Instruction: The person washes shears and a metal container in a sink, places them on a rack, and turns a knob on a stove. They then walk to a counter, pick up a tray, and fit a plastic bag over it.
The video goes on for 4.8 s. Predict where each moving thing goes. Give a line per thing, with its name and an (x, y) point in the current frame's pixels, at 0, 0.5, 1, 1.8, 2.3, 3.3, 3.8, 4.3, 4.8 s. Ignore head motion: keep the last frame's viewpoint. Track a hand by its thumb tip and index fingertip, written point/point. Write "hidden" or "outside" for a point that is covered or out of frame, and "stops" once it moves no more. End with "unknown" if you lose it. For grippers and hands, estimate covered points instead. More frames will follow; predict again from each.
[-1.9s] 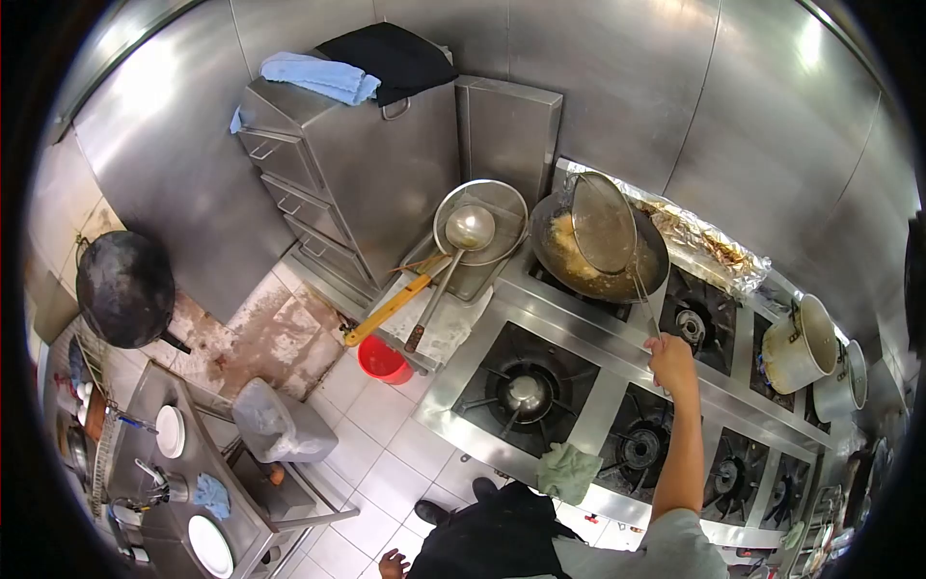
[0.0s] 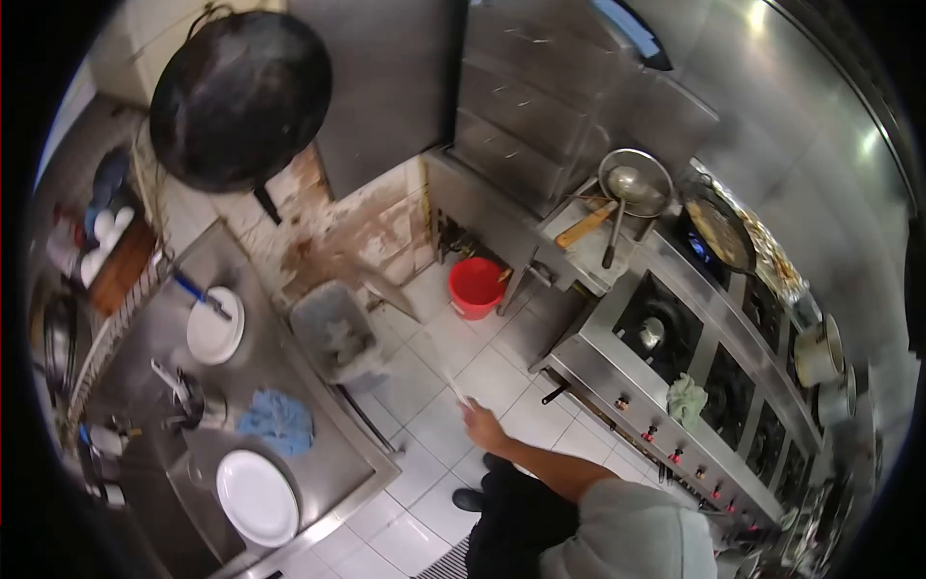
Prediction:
cylindrical metal utensil container: (207, 411) (207, 411) (207, 411) (192, 424) (240, 503) (136, 473) (137, 468) hidden hidden
bunch of black-handled shears and utensils: (184, 407) (184, 407) (184, 407) (173, 433) (223, 506) (121, 474) (125, 474) hidden hidden
white plastic spoon: (171, 381) (171, 381) (171, 381) (164, 400) (210, 476) (127, 462) hidden hidden hidden

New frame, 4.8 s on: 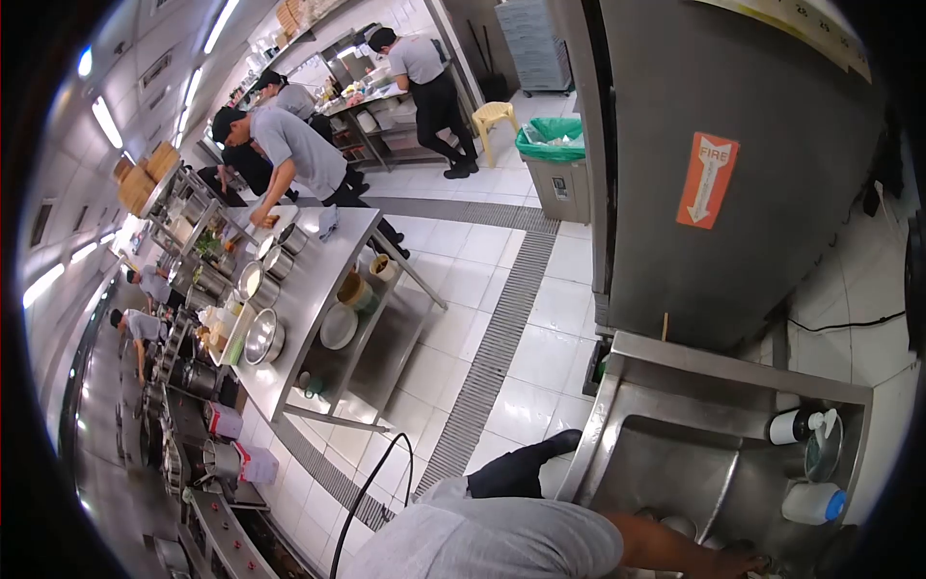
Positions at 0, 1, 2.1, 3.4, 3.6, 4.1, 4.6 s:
cylindrical metal utensil container: hidden (717, 578) (723, 571) outside (727, 573) outside outside
bunch of black-handled shears and utensils: hidden (739, 570) outside outside (746, 576) (731, 569) outside
left hand: outside/(768, 558) outside/(756, 552) outside/(757, 568) outside/(757, 567) outside/(761, 564) (728, 578)/(740, 557) outside
right hand: (719, 558)/(721, 550) outside outside outside outside outside outside

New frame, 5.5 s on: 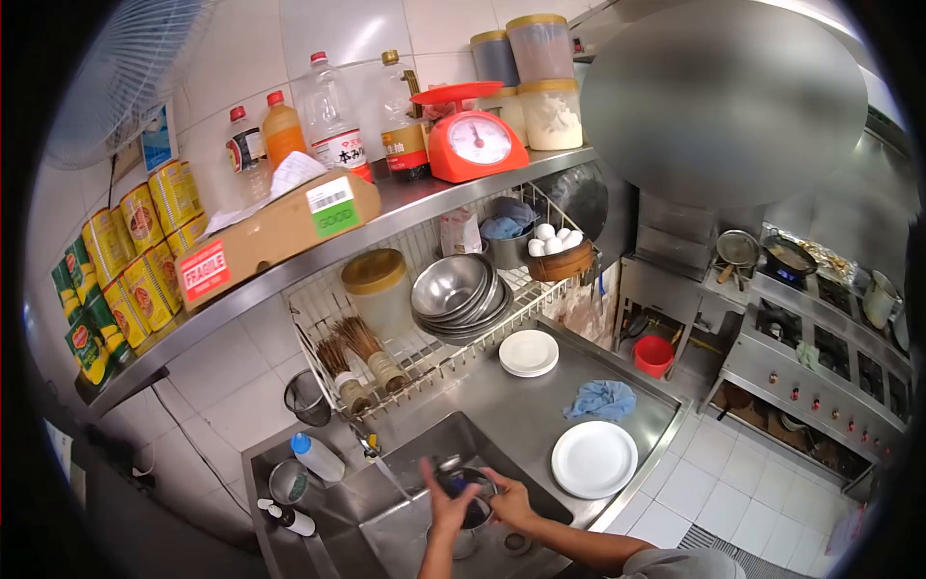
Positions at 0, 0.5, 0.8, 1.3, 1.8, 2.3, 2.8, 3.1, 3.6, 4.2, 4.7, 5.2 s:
cylindrical metal utensil container: (469, 501) (573, 300) (529, 255) (513, 252) (515, 274) (563, 288) (435, 545) (354, 550) (348, 549) outside outside outside
bunch of black-handled shears and utensils: (454, 485) (581, 292) (532, 233) (523, 236) (526, 258) (591, 253) (431, 536) (358, 547) (346, 543) (406, 571) (449, 522) (436, 515)
white plastic spoon: hidden hidden hidden hidden hidden hidden (405, 530) hidden hidden hidden (421, 557) (444, 548)
stack of steel mixing bowls: (460, 297) (460, 296) (457, 296) (446, 301) (442, 307) stops
left hand: (469, 482)/(432, 460) (506, 322)/(495, 305) (487, 324)/(466, 321) (475, 332)/(455, 333) (459, 338)/(439, 334) (464, 418)/(443, 405) (432, 548)/(429, 536) (344, 551)/(337, 546) (336, 542)/(333, 539) outside outside outside
right hand: (487, 487)/(486, 462) (604, 300)/(594, 279) (550, 241)/(545, 229) (529, 252)/(530, 250) (542, 269)/(535, 249) (589, 267)/(582, 252) (431, 520)/(414, 519) (340, 532)/(328, 534) (312, 532)/(305, 528) outside/(362, 556) (421, 525)/(423, 525) (416, 523)/(410, 507)

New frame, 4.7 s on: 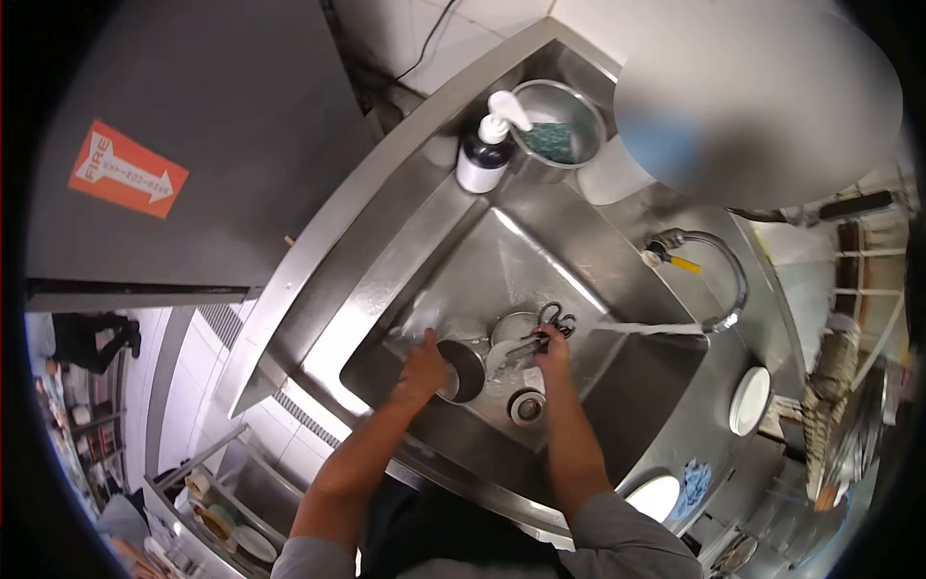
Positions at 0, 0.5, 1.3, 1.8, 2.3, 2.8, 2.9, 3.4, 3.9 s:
cylindrical metal utensil container: (456, 371) (454, 355) (437, 344) (436, 342) (439, 339) (466, 307) (475, 298) (537, 297) (578, 323)
bunch of black-handled shears and utensils: (544, 331) (544, 300) (535, 304) stops
white plastic spoon: (502, 358) (531, 391) (519, 366) (520, 384) (528, 325) stops
green scouring sponge: (548, 142) (548, 142) (548, 142) (548, 142) (548, 142) (550, 98) (573, 112) (517, 304) (580, 288)
left hand: (432, 353)/(425, 336) (422, 353)/(416, 341) (415, 346)/(408, 340) (415, 344)/(407, 340) (411, 340)/(402, 338) (433, 313)/(424, 313) (442, 302)/(428, 303) (497, 288)/(508, 258) (572, 290)/(587, 275)
right hand: (543, 322)/(542, 321) (536, 297)/(555, 280) (515, 371)/(516, 357) (514, 386)/(517, 374) (573, 182)/(571, 169) (561, 113)/(573, 86) (589, 134)/(594, 86) (514, 319)/(510, 282) (528, 319)/(523, 291)

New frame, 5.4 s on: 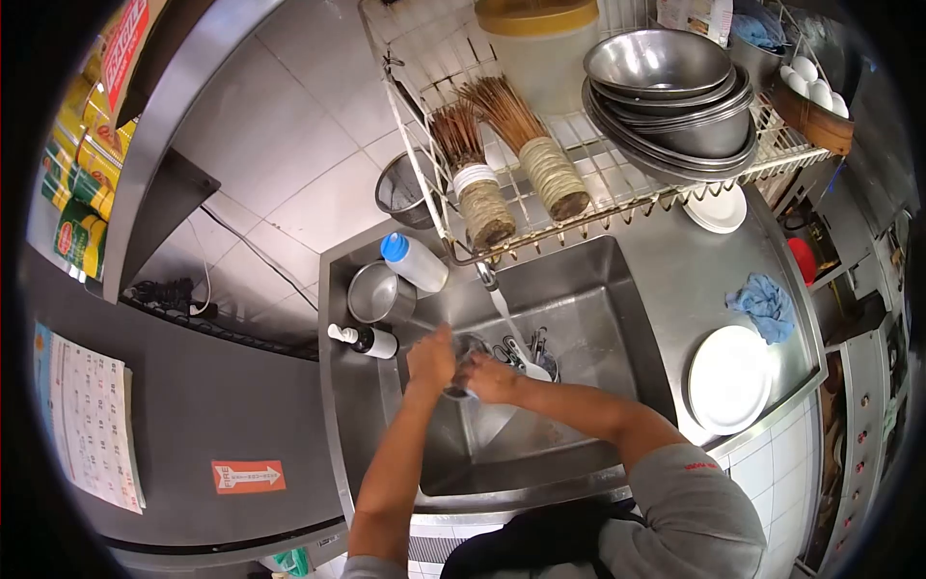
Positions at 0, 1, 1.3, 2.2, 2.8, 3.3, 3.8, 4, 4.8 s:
cylindrical metal utensil container: (463, 365) (464, 377) (455, 380) (473, 380) (524, 386) (484, 360) (493, 357) (511, 351) (514, 321)
green scouring sponge: (466, 373) (452, 372) (452, 399) (509, 411) hidden hidden hidden (549, 356) (378, 298)
left hand: (443, 349)/(447, 340) (442, 356)/(446, 346) (429, 368)/(427, 364) (473, 391)/(462, 381) (490, 385)/(486, 377) (463, 371)/(458, 356) (477, 349)/(477, 331) (490, 337)/(492, 323) (486, 321)/(483, 306)
right hand: (477, 385)/(459, 376) (446, 383)/(439, 373) (464, 405)/(450, 395) (504, 398)/(497, 391) (536, 347)/(534, 353) (478, 354)/(490, 349) (492, 355)/(492, 354) (512, 362)/(507, 355) (516, 300)/(515, 298)

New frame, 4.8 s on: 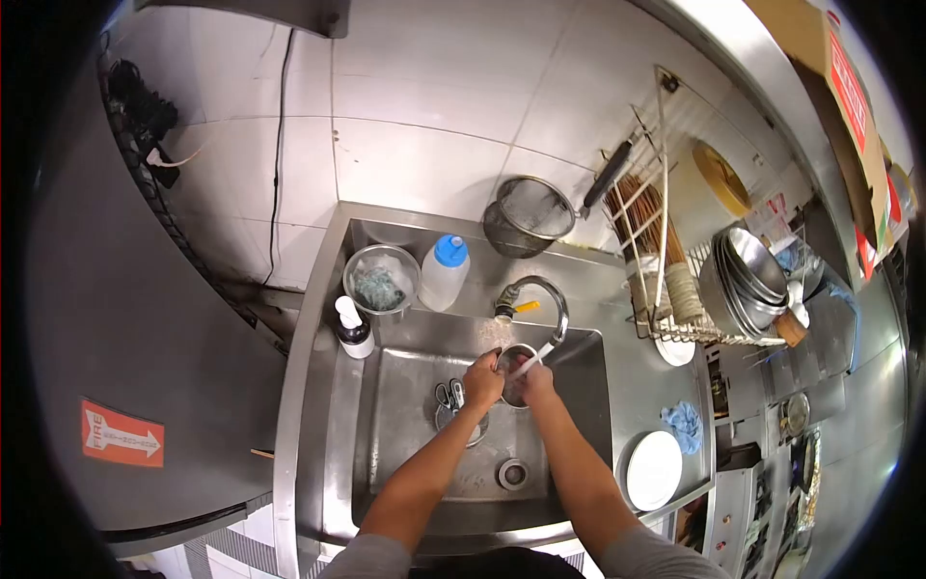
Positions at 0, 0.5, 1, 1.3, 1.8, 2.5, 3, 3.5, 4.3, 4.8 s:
cylindrical metal utensil container: (518, 373) (518, 372) (418, 428) (402, 431) (413, 413) (515, 379) (493, 377) (528, 358) (508, 369) (503, 380)
bunch of black-handled shears and utensils: (449, 397) (449, 397) (456, 398) (454, 397) (477, 396) (502, 349) (513, 357) (472, 379) (502, 372) (505, 367)
white plastic spoon: (459, 397) (459, 397) (460, 403) (457, 400) (481, 391) (529, 370) (524, 371) (488, 383) hidden hidden
left hand: (500, 365)/(501, 350) (521, 360)/(525, 350) (411, 427)/(409, 422) (415, 444)/(418, 441) (407, 421)/(408, 422) (493, 378)/(487, 378) (540, 381)/(514, 335) (486, 371)/(475, 364) (520, 396)/(503, 351) (525, 385)/(522, 326)
right hand: (520, 355)/(518, 352) (507, 392)/(502, 387) (450, 416)/(473, 404) (448, 413)/(464, 407) (464, 414)/(463, 401) (539, 371)/(543, 358) (506, 377)/(501, 378) (532, 383)/(522, 360) (514, 375)/(511, 368) (519, 371)/(514, 369)

